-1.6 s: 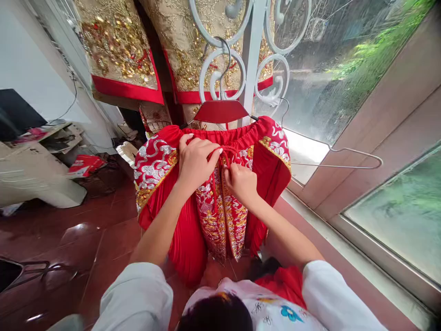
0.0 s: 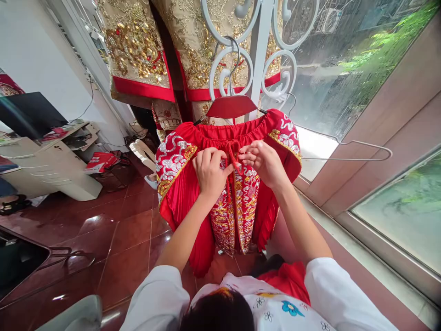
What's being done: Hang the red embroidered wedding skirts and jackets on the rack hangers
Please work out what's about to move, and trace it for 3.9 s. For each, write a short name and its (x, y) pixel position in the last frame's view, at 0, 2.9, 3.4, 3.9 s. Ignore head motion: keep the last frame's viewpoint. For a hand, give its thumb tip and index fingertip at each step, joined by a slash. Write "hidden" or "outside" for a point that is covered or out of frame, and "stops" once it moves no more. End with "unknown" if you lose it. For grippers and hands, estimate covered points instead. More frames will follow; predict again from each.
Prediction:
red embroidered pleated skirt with drawstring: (227, 188) (202, 179) (207, 180) (207, 180)
red jacket with gold and silver embroidery: (286, 280) hidden (307, 292) (271, 265)
left hand: (238, 160)/(226, 158) (236, 222)/(242, 222) (252, 240)/(255, 217) (225, 236)/(234, 226)

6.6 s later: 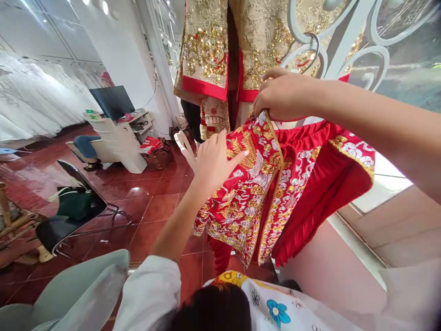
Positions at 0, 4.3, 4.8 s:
red jacket with gold and silver embroidery: (238, 188) (212, 164) (218, 158)
left hand: (246, 153)/(229, 135) (225, 127)/(222, 121) (221, 126)/(219, 121)

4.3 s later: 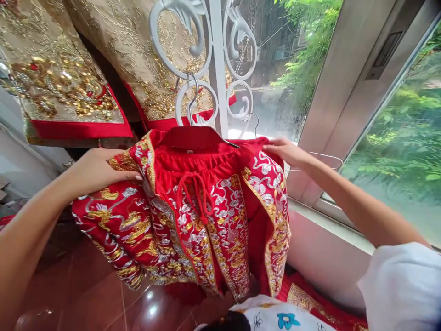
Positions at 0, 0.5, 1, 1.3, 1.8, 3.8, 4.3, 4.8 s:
red embroidered pleated skirt with drawstring: (214, 211) (214, 211) (214, 211) (214, 211) (214, 211) hidden (226, 234) hidden
red jacket with gold and silver embroidery: (148, 221) (151, 215) (199, 208) (178, 227) (182, 228) (223, 204) (211, 206) hidden
left hand: (144, 171)/(139, 162) (139, 171)/(135, 164) (151, 176)/(139, 167) (149, 168)/(146, 149) (152, 169)/(158, 156) unknown

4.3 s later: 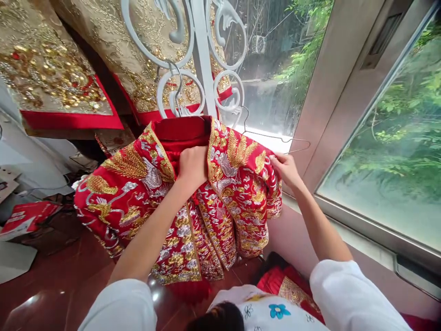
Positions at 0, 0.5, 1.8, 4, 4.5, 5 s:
red embroidered pleated skirt with drawstring: (210, 225) hidden (201, 225) (201, 225) (201, 225) hidden
red jacket with gold and silver embroidery: (196, 198) hidden (194, 203) (201, 185) (202, 183) (200, 188)
red clip hanger: (181, 130) hidden (189, 127) (189, 127) hidden hidden
right hand: (272, 153)/(268, 162) (265, 153)/(265, 150) (208, 110)/(214, 123) (204, 208)/(207, 211) (244, 247)/(244, 243) unknown

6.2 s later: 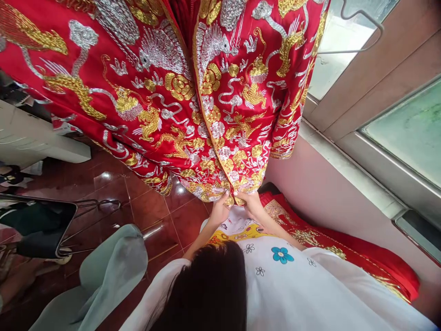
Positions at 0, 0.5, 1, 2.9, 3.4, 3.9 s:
red embroidered pleated skirt with drawstring: (231, 181) (231, 181) (231, 181) (231, 181) (208, 201) hidden
red jacket with gold and silver embroidery: (196, 101) (198, 107) (202, 109) hidden (210, 120) (234, 177)
red clip hanger: outside outside outside outside outside (239, 119)
right hand: (234, 194)/(241, 181) (232, 196)/(238, 183) (229, 194)/(233, 189) unknown

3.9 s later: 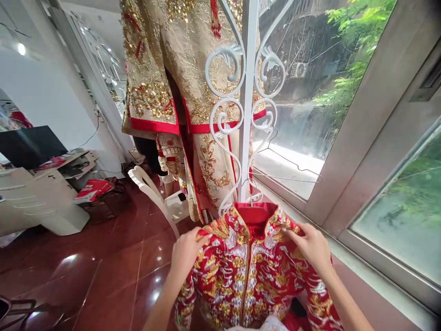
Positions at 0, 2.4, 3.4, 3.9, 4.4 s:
red jacket with gold and silver embroidery: (248, 271) (245, 246) stops
red clip hanger: (254, 214) (240, 222) stops
thin wire hanger: (286, 167) (238, 156) (299, 150) stops
red skirt with gold phoenix embroidery: outside outside outside outside (283, 314)
left hand: (206, 234)/(202, 234) (171, 231)/(195, 228) (257, 259)/(256, 257) (287, 280)/(284, 277) (284, 267)/(289, 258)
right hand: (287, 228)/(291, 230) (272, 138)/(271, 137) unknown

